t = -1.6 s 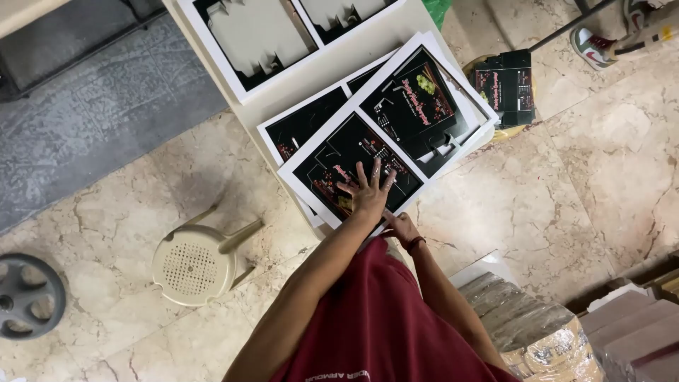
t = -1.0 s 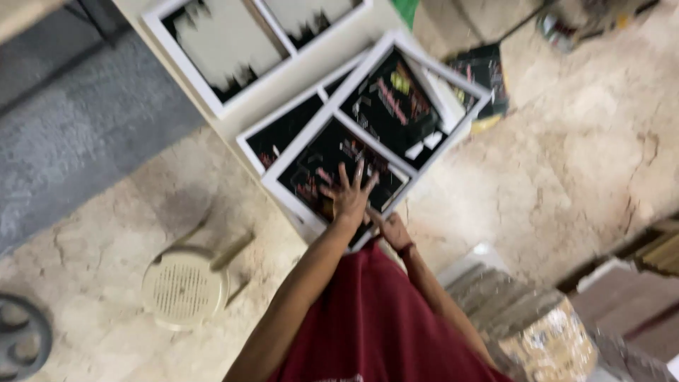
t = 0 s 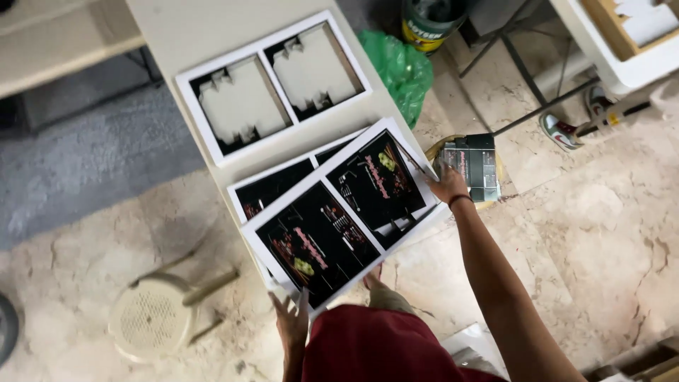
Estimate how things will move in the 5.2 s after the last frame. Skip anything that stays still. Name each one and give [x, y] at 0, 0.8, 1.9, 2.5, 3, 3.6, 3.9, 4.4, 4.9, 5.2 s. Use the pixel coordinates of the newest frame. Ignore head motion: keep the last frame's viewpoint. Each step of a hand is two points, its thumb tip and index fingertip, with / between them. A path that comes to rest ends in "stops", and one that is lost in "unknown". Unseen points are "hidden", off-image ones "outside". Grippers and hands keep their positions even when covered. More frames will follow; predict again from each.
white die-cut cardboard frame with two windows: [348, 212] [354, 217] [275, 86] [271, 79] [273, 84] stops
bunch of black printed box cutouts: [316, 244] [316, 244] [316, 244] [316, 244] [316, 244] [322, 250] [321, 250] [422, 221] [479, 175] [469, 168]
left hand: [306, 292]/[266, 292] [277, 270]/[255, 267] [211, 126]/[195, 129] [236, 154]/[237, 120] [234, 150]/[241, 119] [294, 248]/[255, 246] [292, 259]/[269, 258] [405, 231]/[387, 211] [486, 169]/[470, 152] [477, 182]/[472, 161]
right hand: [422, 174]/[440, 159] [439, 170]/[455, 168] [349, 67]/[360, 56] [356, 113]/[353, 95] [353, 106]/[354, 102] [351, 238]/[351, 211] [348, 232]/[355, 217] [471, 214]/[473, 201] [539, 167]/[545, 159] [575, 197]/[577, 203]

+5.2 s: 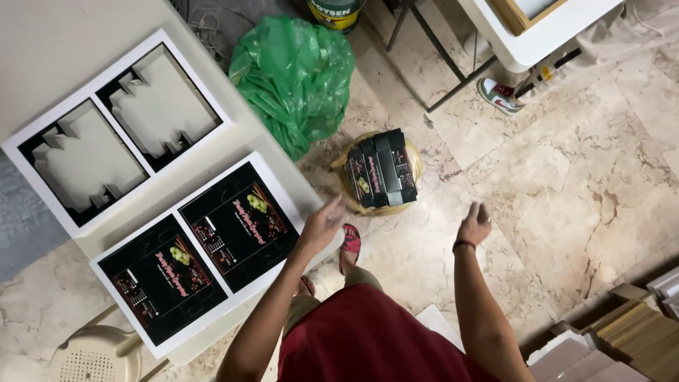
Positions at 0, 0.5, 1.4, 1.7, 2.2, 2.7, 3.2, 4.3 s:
batch of black printed sheets with white borders: hidden [209, 247] [211, 254] [209, 252] [202, 259] [209, 265] [232, 275] [216, 259]
left hand: [347, 220]/[342, 195] [158, 326]/[131, 333] [137, 353]/[133, 348] [144, 354]/[135, 345] [152, 353]/[138, 341] [184, 352]/[190, 347] [213, 355]/[219, 345] [166, 361]/[148, 365]
right hand: [477, 200]/[484, 203] [314, 239]/[322, 227] [310, 220]/[317, 211] [300, 223]/[313, 207] [276, 250]/[291, 238] [292, 263]/[308, 255] [311, 270]/[321, 268] [304, 243]/[320, 250]

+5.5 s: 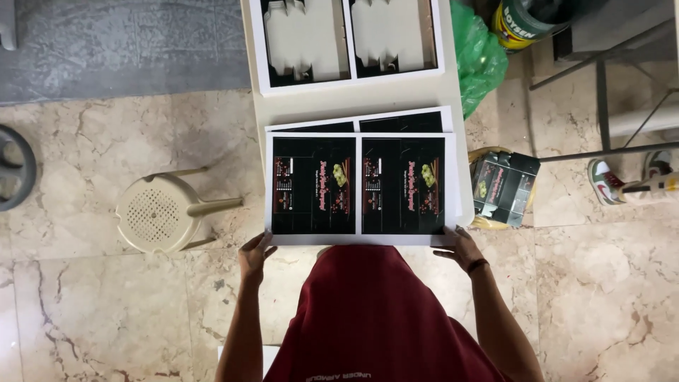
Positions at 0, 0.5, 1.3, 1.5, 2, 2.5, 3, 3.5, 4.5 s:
batch of black printed sheets with white borders: [359, 187] [354, 187] [367, 164] [365, 163] [357, 195] [354, 190] [355, 188] stops
left hand: [271, 233]/[267, 231] [264, 221]/[260, 218] [214, 134]/[248, 157] [236, 205]/[241, 219] [287, 236]/[252, 222] [440, 204]/[405, 162] [411, 203]/[402, 159] [406, 199]/[403, 159] [367, 204]/[412, 186]
right hand: [445, 226]/[447, 226] [437, 232]/[439, 228] [530, 143]/[520, 153] [502, 204]/[512, 203] [449, 225]/[443, 223] [435, 211]/[440, 220] [428, 204]/[443, 213] [421, 198]/[436, 204] [367, 226]/[363, 220]

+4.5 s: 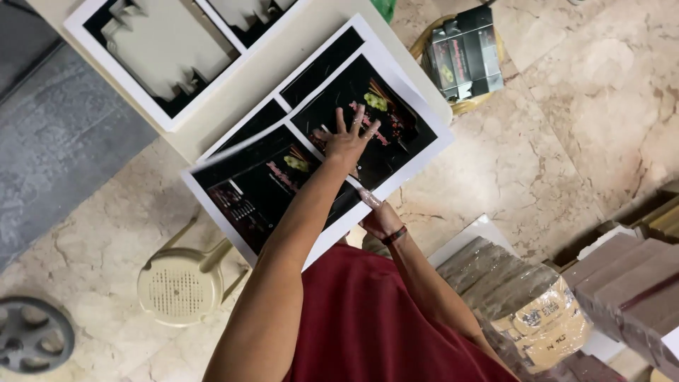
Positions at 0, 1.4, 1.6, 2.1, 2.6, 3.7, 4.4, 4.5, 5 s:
batch of black printed sheets with white borders: [321, 157] [325, 160] [325, 156] [323, 158] [325, 158] [329, 159] [335, 159] [342, 160] [332, 164]
left hand: [345, 168]/[376, 123] [397, 156]/[391, 107] [402, 152]/[393, 106] [386, 153]/[391, 109] [387, 152]/[391, 107] [383, 147]/[392, 102] [372, 127]/[377, 107] [334, 132]/[335, 108] [256, 175]/[246, 155]
right hand: [358, 189]/[352, 184] [387, 167]/[383, 177] [394, 158]/[385, 164] [393, 154]/[388, 162] [387, 150]/[390, 168] [393, 149]/[402, 168] [411, 153]/[409, 160] [419, 159]/[414, 168] [320, 228]/[325, 230]

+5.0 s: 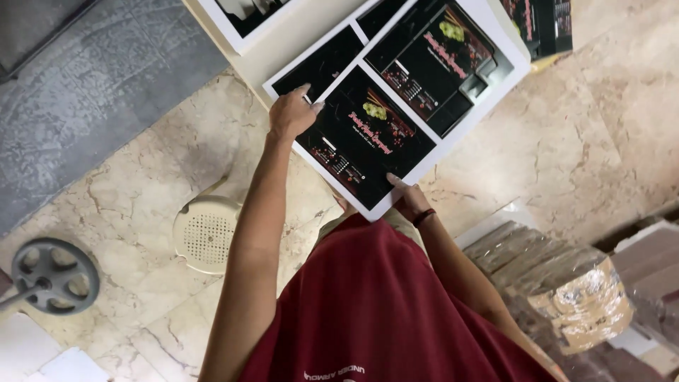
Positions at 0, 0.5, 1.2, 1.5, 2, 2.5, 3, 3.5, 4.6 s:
left hand: [319, 106]/[310, 87] [367, 192]/[379, 140] [379, 180]/[392, 131] [389, 153]/[382, 115] [396, 147]/[380, 106] [396, 163]/[379, 116] [382, 153]/[382, 117] [375, 163]/[399, 152] [380, 153]/[397, 135]
right hand: [381, 167]/[381, 174] [360, 209]/[371, 202] [393, 181]/[389, 184] [402, 162]/[396, 171] [390, 157]/[395, 147] [391, 175]/[391, 181] [395, 170]/[390, 179] [397, 157]/[395, 165] [397, 152]/[391, 159]

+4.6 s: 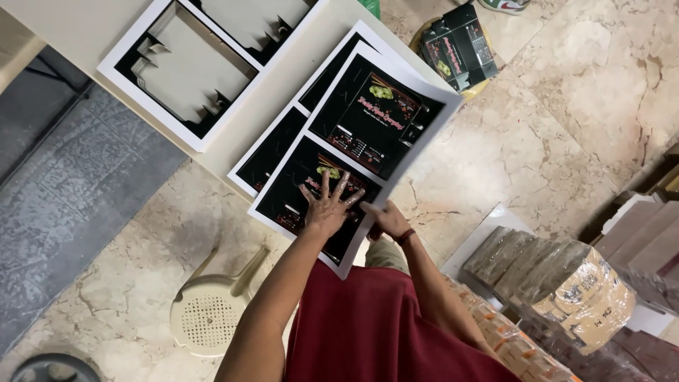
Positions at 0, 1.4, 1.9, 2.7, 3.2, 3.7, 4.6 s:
batch of black printed sheets with white borders: [346, 157] [352, 163] [365, 169] [416, 156] [358, 171] [354, 160] [346, 151]
left hand: [351, 211]/[363, 191] [336, 206]/[350, 196] [351, 130]/[325, 119] [377, 222]/[372, 208] [366, 221]/[369, 215] [367, 230]/[376, 233] [406, 116]/[377, 98]

